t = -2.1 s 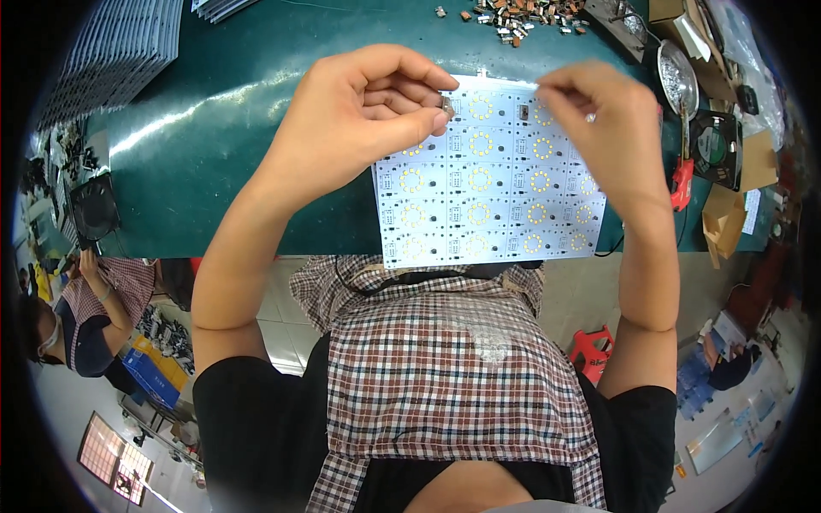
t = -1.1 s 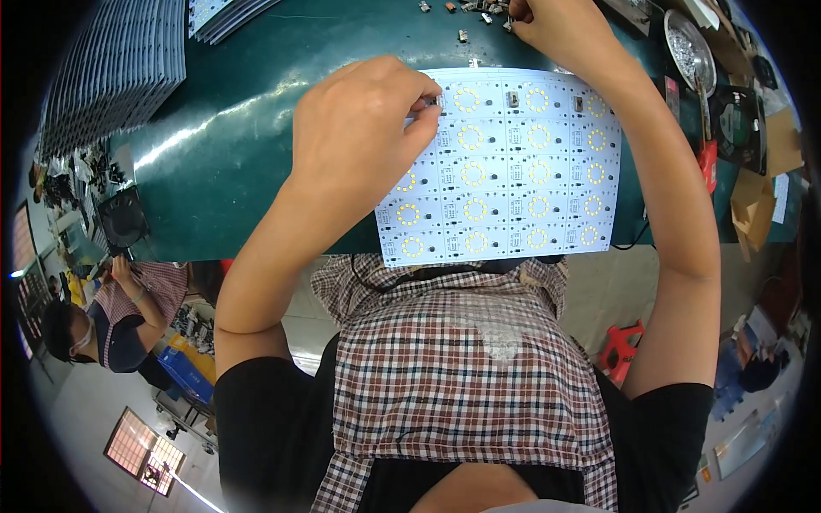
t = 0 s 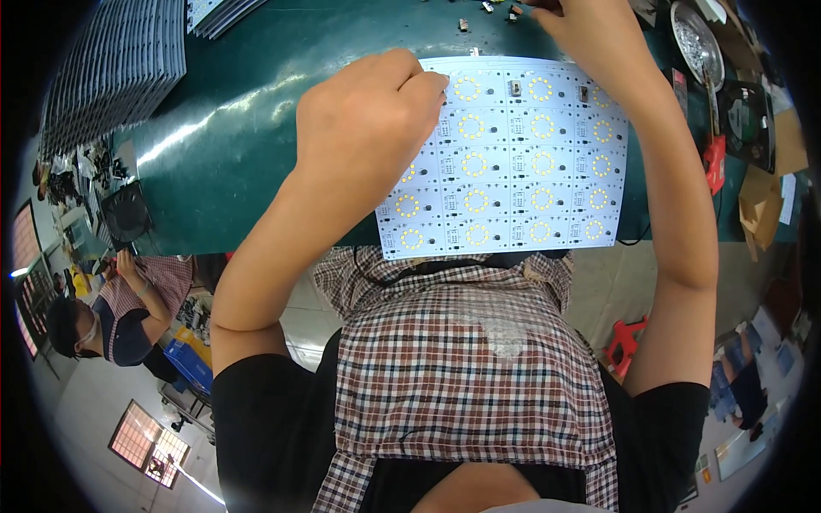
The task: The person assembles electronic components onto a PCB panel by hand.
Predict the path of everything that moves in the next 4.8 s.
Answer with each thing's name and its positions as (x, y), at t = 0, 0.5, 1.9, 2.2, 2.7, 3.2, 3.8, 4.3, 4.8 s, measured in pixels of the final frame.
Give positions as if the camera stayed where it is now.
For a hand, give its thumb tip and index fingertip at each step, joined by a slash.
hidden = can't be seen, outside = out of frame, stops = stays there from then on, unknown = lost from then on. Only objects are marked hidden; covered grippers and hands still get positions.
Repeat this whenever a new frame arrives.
small metal slide switch: hidden (559, 13) (614, 125) (597, 126) (593, 124) (596, 128) (587, 118) stops
left hand: (429, 100)/(432, 89) (429, 78)/(427, 64) (373, 101)/(381, 78) (370, 134)/(372, 114) (372, 137)/(373, 122) (373, 137)/(374, 124) (387, 61)/(386, 45) outside outside
right hand: (539, 10)/(538, 4) (562, 22)/(555, 7) (619, 133)/(613, 110) (610, 134)/(602, 111) (604, 134)/(599, 112) (604, 137)/(599, 111) (602, 129)/(595, 106) (602, 136)/(600, 121) (593, 136)/(596, 127)

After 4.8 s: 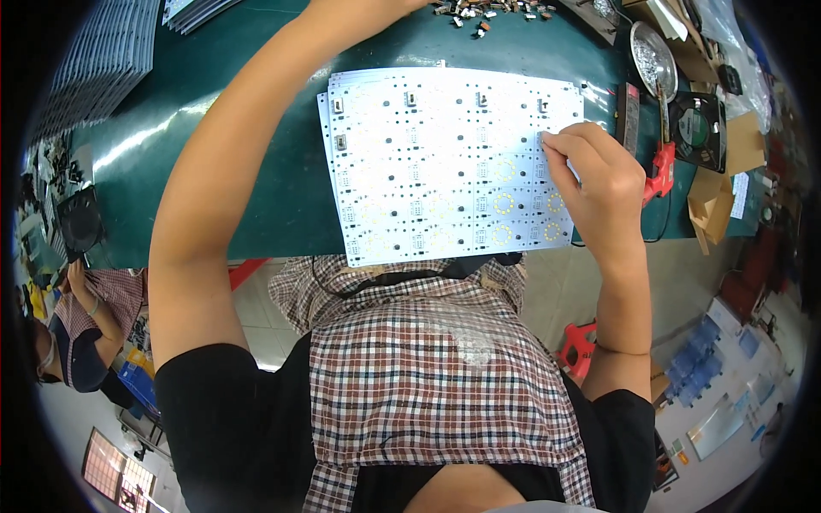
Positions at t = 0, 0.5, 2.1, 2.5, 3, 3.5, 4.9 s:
small metal slide switch: hidden (431, 35) hidden hidden hidden hidden (431, 134)
small metal slide switch: hidden hidden hidden (565, 87) (572, 107) (569, 112) (536, 146)
left hand: (428, 1)/outside (417, 44)/(427, 24) (394, 147)/(403, 141) (383, 142)/(388, 137) (378, 138)/(387, 137) (381, 137)/(391, 136) (390, 86)/(403, 67)
right hand: (549, 151)/(553, 142) (557, 146)/(558, 135) (547, 53)/(555, 43) (570, 96)/(570, 77) (573, 118)/(573, 99) (569, 123)/(571, 106) (539, 154)/(533, 131)

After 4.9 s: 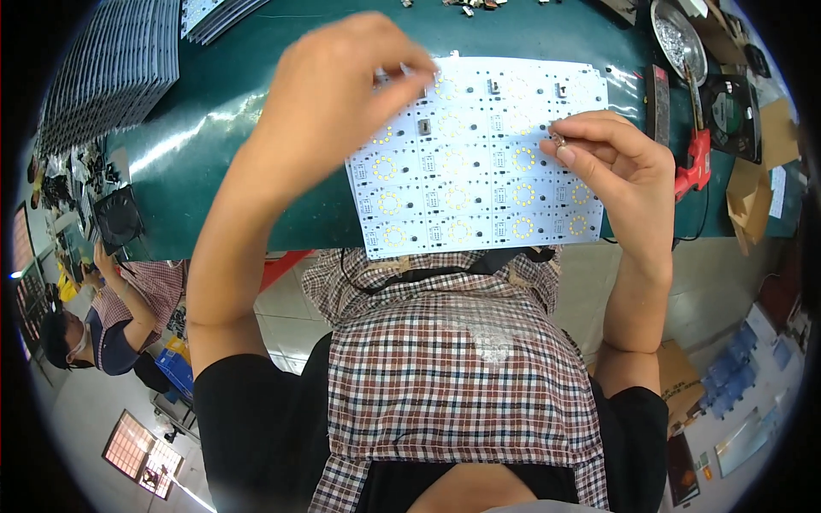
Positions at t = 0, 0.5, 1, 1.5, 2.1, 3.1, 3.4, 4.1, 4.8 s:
small metal slide switch: (557, 139) (538, 126) (512, 128) (521, 129) (521, 128) (508, 124) stops
small metal slide switch: hidden hidden hidden (374, 46) (378, 123) (378, 167) (375, 165) (369, 167) hidden
left hand: (405, 84)/(416, 64) (464, 13)/(463, 6) (443, 2)/outside (357, 62)/(358, 45) (356, 141)/(361, 112) (373, 179)/(374, 165) stops
right hand: (563, 147)/(555, 123) (547, 143)/(543, 115) (532, 137)/(520, 116) (547, 137)/(534, 118) (546, 136)/(544, 125) (522, 11)/(529, 4) (521, 9)/(528, 4) (520, 6)/(527, 4) outside

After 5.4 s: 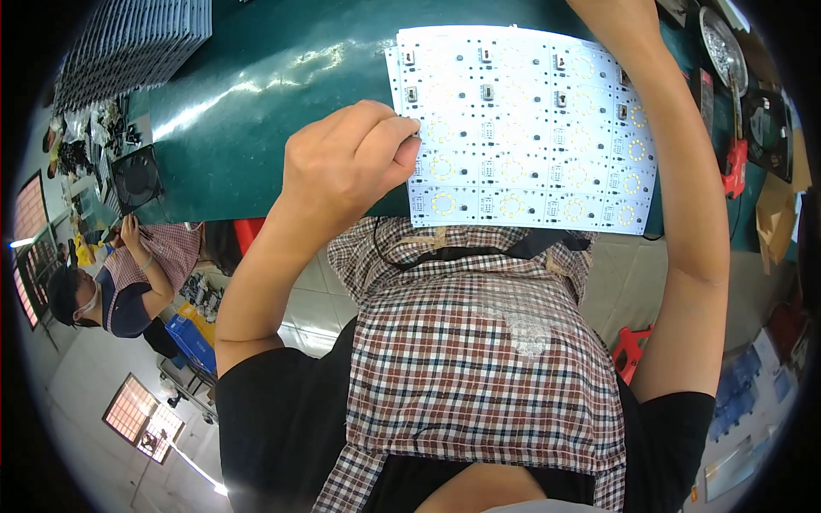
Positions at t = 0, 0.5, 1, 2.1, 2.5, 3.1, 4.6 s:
small metal slide switch: hidden hidden hidden hidden hidden outside (569, 138)
left hand: (405, 141)/(407, 129) (407, 138)/(404, 125) (404, 139)/(403, 127) (401, 138)/(401, 127) (401, 138)/(402, 127) outside outside
right hand: outside outside outside outside outside (611, 11)/outside (582, 146)/(580, 132)

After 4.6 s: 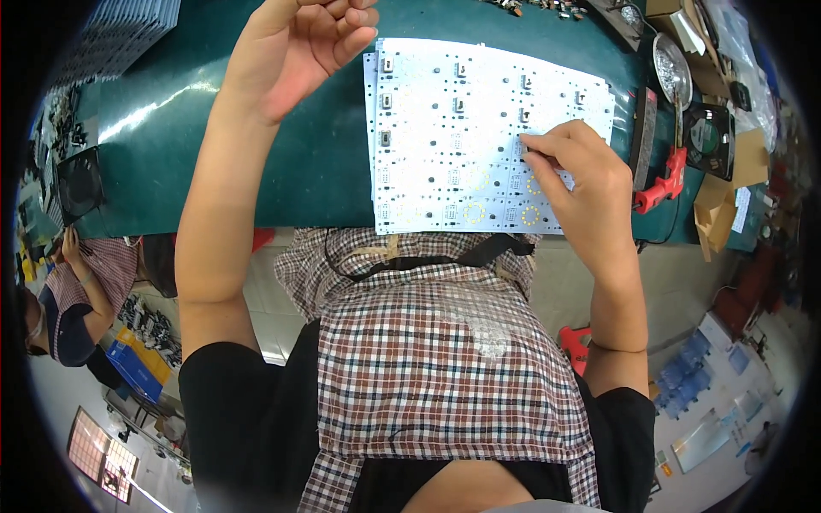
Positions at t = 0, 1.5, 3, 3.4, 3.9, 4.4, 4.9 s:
small metal slide switch: (523, 146) (521, 148) (507, 138) stops
small metal slide switch: hidden (389, 78) (430, 134) (422, 132) (421, 132) hidden hidden
small metal slide switch: hidden hidden hidden (594, 78) (592, 105) (583, 134) (580, 145)
left hand: outside (367, 79)/(391, 56) (413, 143)/(422, 125) (410, 143)/(412, 127) (406, 139)/(422, 124) (404, 136)/(416, 126) (409, 130)/(419, 120)
right hand: (531, 156)/(530, 143) (528, 157)/(535, 157) (591, 64)/(596, 54) (597, 88)/(605, 79) (601, 114)/(601, 94) (588, 144)/(591, 123) (583, 157)/(585, 138)

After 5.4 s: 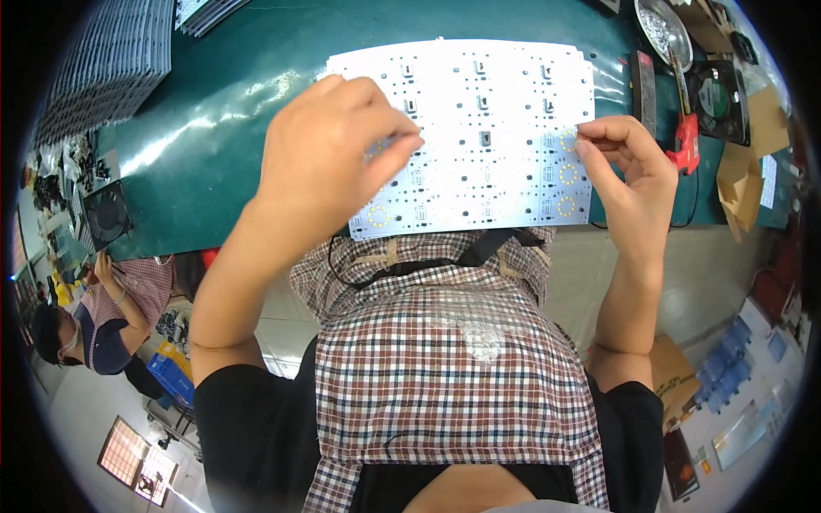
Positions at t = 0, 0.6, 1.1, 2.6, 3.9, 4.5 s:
small metal slide switch: (580, 136) (577, 155) (555, 143) (557, 138) stops
small metal slide switch: hidden hidden hidden (338, 112) (338, 138) (363, 177)
left hand: (398, 138)/(398, 129) (463, 1)/outside outside (314, 117)/(335, 92) (323, 147)/(335, 127) (358, 186)/(357, 169)
right hand: (582, 146)/(583, 129) (581, 165)/(579, 139) (567, 155)/(563, 134) (577, 148)/(570, 135) outside outside

